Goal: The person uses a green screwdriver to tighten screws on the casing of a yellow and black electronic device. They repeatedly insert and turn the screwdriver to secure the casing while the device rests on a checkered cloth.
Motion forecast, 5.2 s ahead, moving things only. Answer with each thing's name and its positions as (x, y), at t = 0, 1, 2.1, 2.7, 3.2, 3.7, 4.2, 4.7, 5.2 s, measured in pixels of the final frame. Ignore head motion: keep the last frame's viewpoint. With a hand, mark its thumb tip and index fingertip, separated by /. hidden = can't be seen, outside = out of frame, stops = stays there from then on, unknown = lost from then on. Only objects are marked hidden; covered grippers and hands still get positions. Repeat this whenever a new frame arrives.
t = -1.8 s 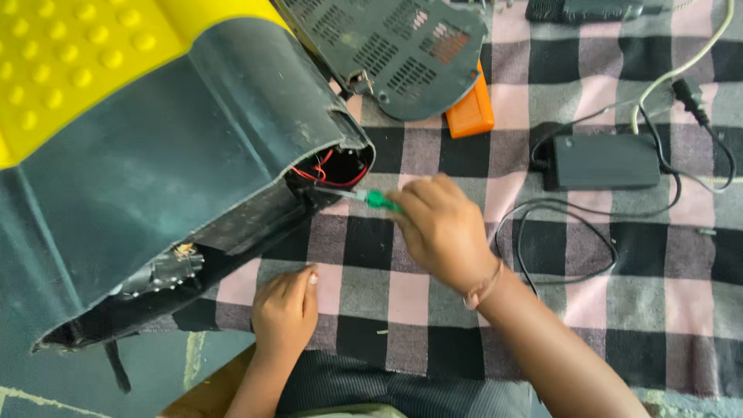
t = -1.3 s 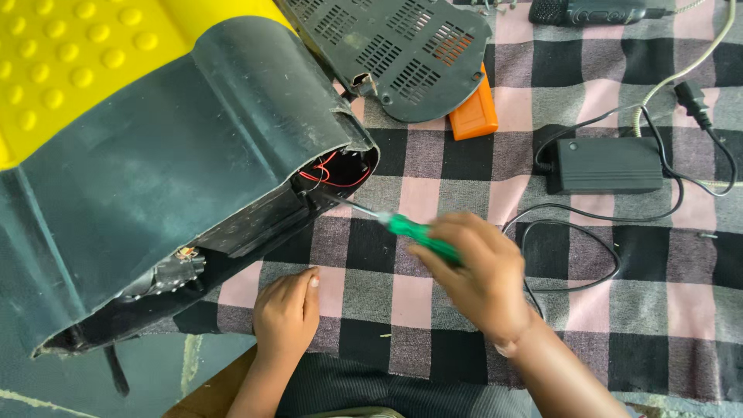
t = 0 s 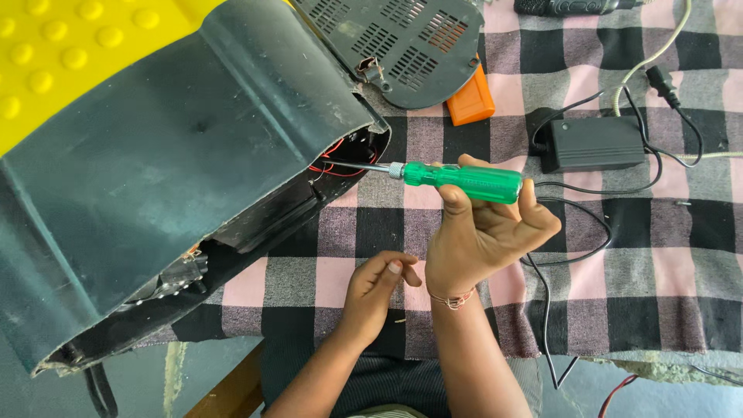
green-handled screwdriver: (418, 174) (433, 179) (408, 183) (417, 179) (417, 177) (414, 178) (424, 173) stops
right hand: (449, 179)/(508, 199) (485, 186)/(538, 180) (451, 197)/(508, 206) (472, 191)/(531, 187) (469, 188)/(524, 186) (467, 187)/(525, 174) (502, 180)/(532, 165) (501, 178)/(530, 165) (493, 177)/(528, 162)

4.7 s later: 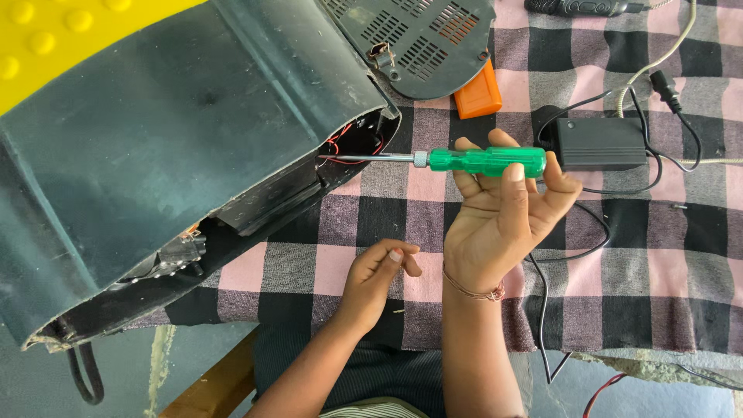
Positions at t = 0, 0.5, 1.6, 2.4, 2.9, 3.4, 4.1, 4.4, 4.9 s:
green-handled screwdriver: (438, 160) (435, 156) (433, 167) (451, 170) (448, 169) (425, 178) (442, 172) (436, 174) (410, 152)
right hand: (516, 167)/(546, 156) (509, 167)/(545, 153) (503, 178)/(543, 168) (521, 180)/(546, 172) (528, 183)/(540, 172) (500, 184)/(518, 171) (516, 191)/(534, 183) (510, 189)/(528, 181) (476, 154)/(500, 148)

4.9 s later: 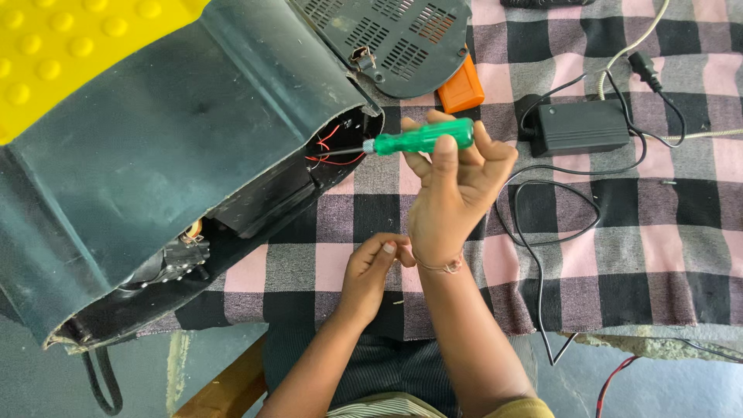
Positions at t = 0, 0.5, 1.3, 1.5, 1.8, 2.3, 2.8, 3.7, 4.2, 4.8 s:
green-handled screwdriver: (385, 144) (390, 142) (385, 131) (388, 135) (387, 135) (391, 134) (385, 134) (374, 153) (368, 156) (473, 166)
left hand: (393, 244)/(410, 241) (389, 244)/(405, 243) (381, 237)/(397, 234) (378, 235)/(392, 230) (380, 235)/(395, 228) (376, 234)/(391, 229) (378, 232)/(392, 227) (376, 243)/(388, 235) (373, 241)/(386, 235) (377, 235)/(396, 235)
right hand: (447, 140)/(471, 133) (440, 146)/(471, 139) (391, 150)/(427, 113) (393, 154)/(433, 115) (395, 156)/(434, 121) (400, 153)/(444, 126) (396, 145)/(433, 123) (383, 175)/(409, 155) (368, 177)/(399, 166) (441, 205)/(439, 201)

